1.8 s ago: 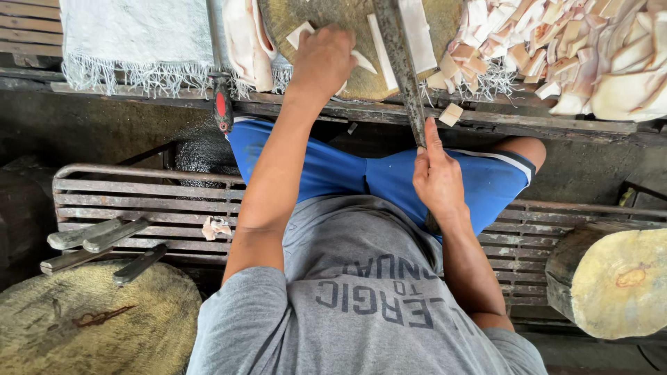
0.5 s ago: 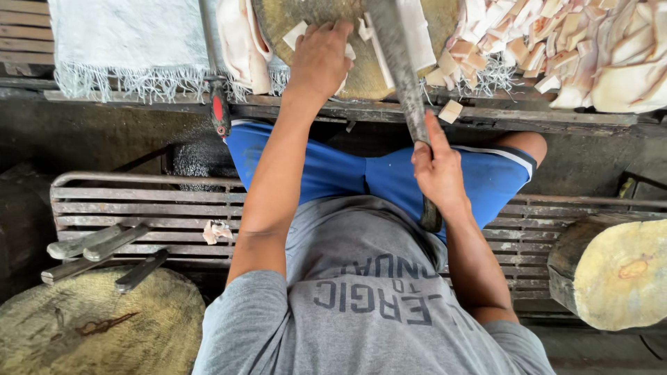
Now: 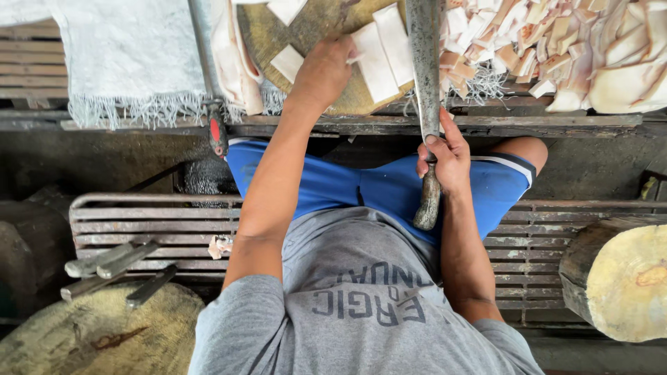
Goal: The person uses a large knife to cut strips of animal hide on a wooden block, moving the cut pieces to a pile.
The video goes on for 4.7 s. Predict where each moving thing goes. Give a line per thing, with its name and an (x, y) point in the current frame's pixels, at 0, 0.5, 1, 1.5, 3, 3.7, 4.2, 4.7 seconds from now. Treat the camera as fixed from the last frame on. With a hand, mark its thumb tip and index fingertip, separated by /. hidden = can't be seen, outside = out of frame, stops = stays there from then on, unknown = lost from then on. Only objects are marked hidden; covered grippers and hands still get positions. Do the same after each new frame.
large machete-like knife: (426, 78) (415, 73) (515, 63) (475, 62) (427, 77) (456, 69) (424, 68) (408, 67)
pale hide strip: (292, 66) (292, 66) (292, 66) (292, 66) (345, 82) (379, 73) (372, 77) (368, 76)
pale hide strip: (374, 63) (372, 55) (372, 55) (386, 74) (286, 18) stops
pale hide strip: (396, 44) (396, 44) (396, 44) (403, 59) outside hidden hidden hidden
left hand: (347, 64)/(350, 53) (360, 71)/(359, 60) outside (372, 47)/(407, 20) (344, 66)/(338, 59) (360, 77)/(357, 66) stops
right hand: (427, 138)/(437, 101) (423, 137)/(431, 101) (484, 126)/(509, 90) (460, 123)/(479, 85) (426, 142)/(438, 104) (461, 148)/(484, 115) (448, 144)/(458, 112) (439, 151)/(443, 115)

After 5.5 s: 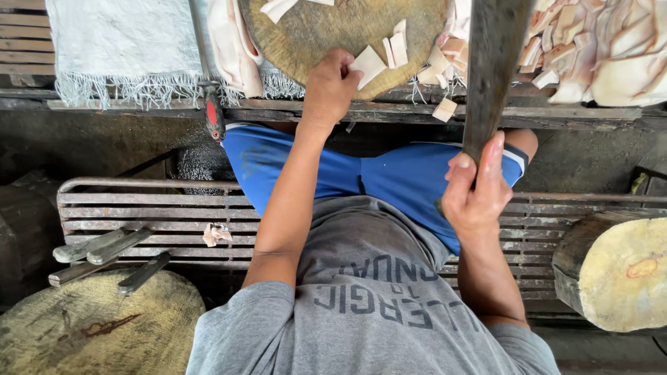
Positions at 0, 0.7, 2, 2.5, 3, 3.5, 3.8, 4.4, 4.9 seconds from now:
large machete-like knife: (490, 78) (374, 80) (466, 73) (445, 76) (448, 79) (454, 70) (507, 75) (498, 73) (545, 81)
pale hide strip: (279, 8) (279, 8) (279, 8) (385, 68) (419, 53) (406, 65) (396, 68) stops
pale hide strip: hidden hidden (385, 49) (332, 21) stops
left hand: (358, 73)/(349, 65) (333, 67)/(319, 51) (362, 52)/(364, 37) (349, 62)/(371, 34) (405, 62)/(414, 49) (370, 88)/(383, 73) (367, 97)/(372, 71) (380, 85)/(382, 58) (386, 84)/(384, 58)
right hand: (458, 158)/(483, 131) (424, 163)/(426, 129) (463, 146)/(479, 113) (447, 150)/(459, 115) (447, 149)/(460, 114) (460, 153)/(480, 117) (472, 155)/(498, 131) (467, 156)/(490, 126) (482, 164)/(516, 146)

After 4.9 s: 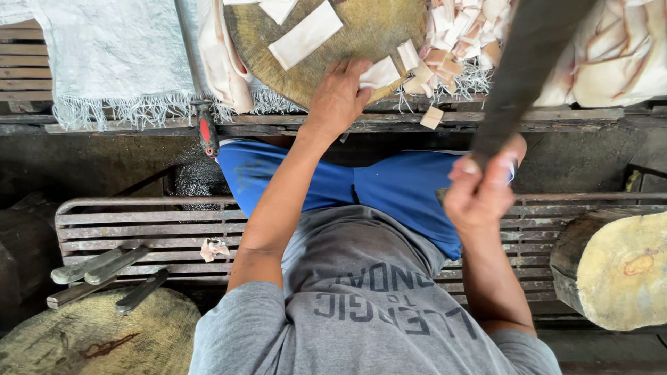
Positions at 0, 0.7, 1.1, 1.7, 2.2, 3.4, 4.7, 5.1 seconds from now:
large machete-like knife: (518, 78) (390, 81) (383, 113) (449, 70) (408, 66) (439, 70) (424, 78) (354, 93)
pale hide strip: (380, 73) (388, 66) (385, 70) (403, 25) stops
pale hide strip: (305, 35) (305, 35) (314, 30) (362, 89) (354, 82) (355, 79) (358, 83) (361, 75)
left hand: (369, 90)/(366, 65) (353, 85)/(338, 54) (320, 61)/(289, 19) (351, 111)/(350, 76) (341, 113)/(333, 76) (346, 106)/(335, 97) (348, 103)/(342, 84) (339, 108)/(316, 82)
right hand: (466, 162)/(495, 142) (429, 177)/(430, 139) (428, 191)/(431, 159) (458, 154)/(477, 122) (437, 158)/(445, 123) (448, 163)/(465, 132) (439, 163)/(452, 129) (411, 175)/(412, 144)

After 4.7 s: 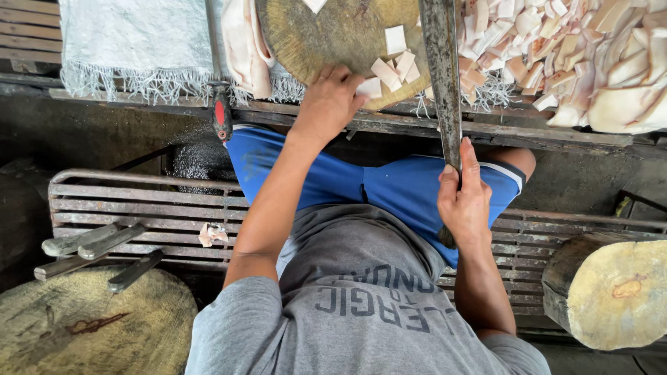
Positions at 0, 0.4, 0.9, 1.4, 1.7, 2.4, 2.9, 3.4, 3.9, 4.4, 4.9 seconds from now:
large machete-like knife: (445, 83) (372, 91) (379, 111) (568, 2) (496, 53) (435, 69) (427, 70) (397, 80) (384, 78) (388, 72) (390, 74)
pale hide strip: (377, 81) (382, 73) (389, 73) hidden hidden hidden hidden hidden hidden hidden hidden
pale hide strip: hidden hidden hidden outside outside (368, 41) (367, 75) (359, 80) (363, 76) (363, 72) (363, 67)
left hand: (365, 101)/(360, 81) (356, 105)/(335, 76) (309, 49)/(305, 35) (320, 7)/outside (333, 4)/outside (363, 47)/(361, 32) (357, 80)/(355, 65) (340, 84)/(342, 77) (344, 80)/(346, 72) (344, 77)/(339, 70) (339, 80)/(333, 70)
right hand: (451, 169)/(468, 137) (421, 179)/(427, 148) (432, 187)/(435, 158) (554, 59)/(583, 22) (485, 130)/(511, 92) (435, 150)/(454, 111) (441, 158)/(458, 124) (426, 163)/(432, 129) (423, 161)/(430, 129) (424, 160)/(432, 129) (424, 164)/(434, 134)

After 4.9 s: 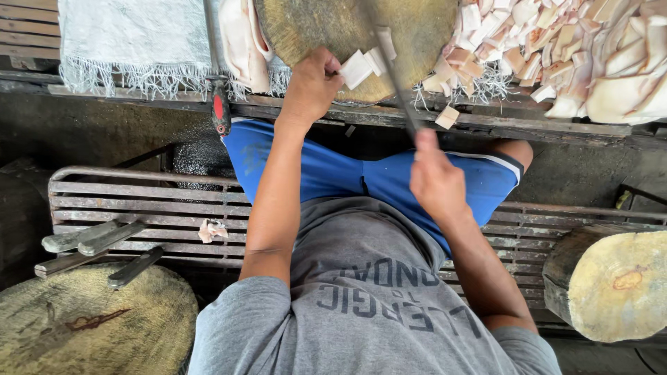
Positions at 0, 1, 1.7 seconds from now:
large machete-like knife: (390, 71) (499, 49) (435, 74)
pale hide strip: hidden outside (394, 80)
left hand: (339, 78)/(333, 68) outside (363, 81)/(366, 71)
right hand: (424, 161)/(434, 130) (487, 129)/(513, 99) (443, 157)/(464, 122)

